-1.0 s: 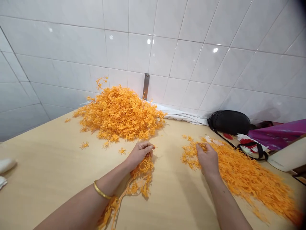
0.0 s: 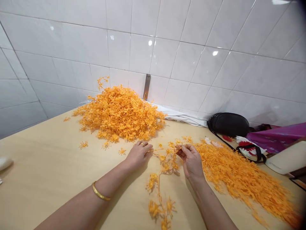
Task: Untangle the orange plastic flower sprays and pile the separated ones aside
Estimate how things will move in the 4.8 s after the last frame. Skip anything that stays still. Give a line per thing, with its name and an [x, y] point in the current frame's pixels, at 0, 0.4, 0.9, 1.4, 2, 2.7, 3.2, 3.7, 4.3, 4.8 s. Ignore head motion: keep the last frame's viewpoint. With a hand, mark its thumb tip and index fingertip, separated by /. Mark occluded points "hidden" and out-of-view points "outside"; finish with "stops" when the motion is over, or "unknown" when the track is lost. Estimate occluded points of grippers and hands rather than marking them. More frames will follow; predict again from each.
orange plastic flower spray: [161, 179] [161, 174] [145, 178] [148, 181] [146, 180] [150, 176] [153, 178] [164, 184] [167, 184] [163, 184]
left hand: [152, 152]/[155, 153] [153, 147]/[153, 136] [155, 144]/[156, 150] [163, 153]/[162, 164] [158, 149]/[160, 157] [148, 145]/[145, 149] [154, 150]/[152, 149] [162, 156]/[161, 157] [166, 158]/[164, 159] [160, 155]/[157, 153]
right hand: [180, 146]/[183, 149] [180, 145]/[180, 149] [162, 161]/[152, 154] [162, 152]/[159, 156] [201, 147]/[200, 145] [167, 155]/[167, 152] [171, 148]/[170, 147] [162, 152]/[161, 152] [176, 145]/[175, 151] [168, 150]/[166, 146]

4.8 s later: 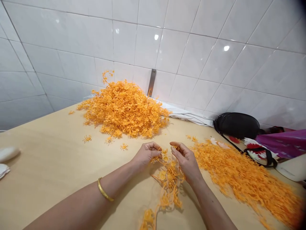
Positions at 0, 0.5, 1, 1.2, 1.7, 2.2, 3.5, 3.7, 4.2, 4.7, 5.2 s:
orange plastic flower spray: [166, 183] [165, 188] [155, 183] [157, 180] [158, 180] [160, 182] [140, 191] [138, 191] [138, 186] [149, 172] [159, 175]
left hand: [164, 153]/[161, 151] [163, 152]/[164, 152] [159, 152]/[160, 149] [157, 147]/[158, 144] [160, 149]/[156, 146] [161, 146]/[160, 147] [153, 143]/[152, 143] [152, 141]/[151, 143] [149, 138]/[143, 144] [146, 134]/[152, 135] [154, 146]/[152, 143]
right hand: [172, 148]/[170, 145] [170, 149]/[169, 154] [216, 144]/[212, 147] [225, 154]/[231, 152] [164, 146]/[165, 152] [167, 146]/[166, 151] [228, 153]/[225, 154] [240, 172]/[235, 164] [181, 161]/[176, 158] [161, 151]/[161, 150] [176, 146]/[177, 145]

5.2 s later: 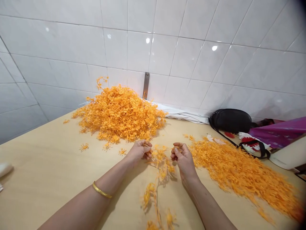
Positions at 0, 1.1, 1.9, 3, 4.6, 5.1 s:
orange plastic flower spray: [159, 177] [147, 178] [140, 180] [145, 182] [139, 181] [135, 182]
left hand: [152, 148]/[151, 146] [146, 141]/[145, 143] [146, 139]/[148, 143] [165, 158]/[164, 161] [155, 149]/[155, 151] [142, 140]/[141, 141]
right hand: [173, 147]/[174, 146] [169, 148]/[169, 153] unknown

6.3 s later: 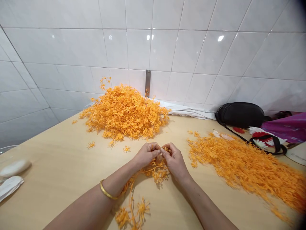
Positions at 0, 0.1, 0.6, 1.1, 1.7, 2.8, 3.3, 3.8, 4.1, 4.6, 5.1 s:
orange plastic flower spray: [143, 177] [144, 177] [140, 178] [142, 179] [145, 180] [146, 179] [142, 172] [137, 173] [156, 177] [158, 173] [163, 178]
left hand: [164, 152]/[161, 154] [165, 150]/[161, 154] [156, 143]/[155, 147] [153, 139]/[158, 142] [154, 141]/[157, 146] [165, 155]/[162, 159] [154, 141]/[149, 147] [147, 135]/[150, 141] [158, 149]/[156, 151] [154, 149]/[153, 147] [151, 161]/[155, 162]
right hand: [163, 148]/[164, 151] [164, 147]/[165, 150] [190, 138]/[193, 139] [158, 150]/[158, 150] [191, 136]/[192, 136] [178, 138]/[178, 141] [201, 142]/[202, 144] [158, 160]/[157, 159] [166, 156]/[166, 160] [174, 146]/[173, 150] [171, 149]/[170, 151]

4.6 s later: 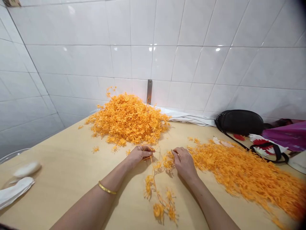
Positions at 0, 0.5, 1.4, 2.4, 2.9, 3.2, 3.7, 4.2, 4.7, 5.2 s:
orange plastic flower spray: [158, 178] [163, 183] [158, 180] [153, 173] [155, 178] [156, 181] [154, 179] [157, 180] [153, 180] [153, 181]
left hand: [154, 154]/[154, 152] [152, 166]/[155, 167] [159, 158]/[156, 166] [163, 153]/[163, 153] [167, 149]/[166, 155] unknown
right hand: [174, 151]/[173, 156] [171, 154]/[170, 157] [178, 150]/[173, 151] [169, 152]/[171, 157] [172, 149]/[170, 152] [171, 149]/[172, 154] [193, 144]/[191, 149] [173, 151]/[177, 157] [208, 152]/[206, 154] [201, 151]/[199, 153]

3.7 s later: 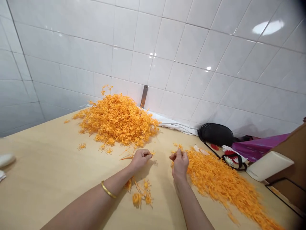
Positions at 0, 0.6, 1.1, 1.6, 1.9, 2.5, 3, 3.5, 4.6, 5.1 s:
orange plastic flower spray: [139, 179] [142, 179] [138, 180] [138, 180] [130, 177] [139, 175] [139, 175] [137, 176] [137, 178] [135, 177]
left hand: [153, 156]/[150, 160] [156, 158]/[155, 162] [154, 154]/[150, 160] [150, 146]/[151, 152] [142, 146]/[144, 148] [149, 160]/[148, 161] [147, 156]/[146, 156] [148, 155]/[145, 161] [148, 159]/[145, 165] [146, 153]/[145, 158]
right hand: [176, 148]/[174, 152] [159, 153]/[162, 159] [188, 156]/[186, 158] [182, 154]/[181, 157] [149, 155]/[147, 152] [153, 155]/[154, 151] [156, 150]/[154, 150] [150, 154]/[151, 149] [154, 151]/[158, 148] [165, 150]/[165, 148]

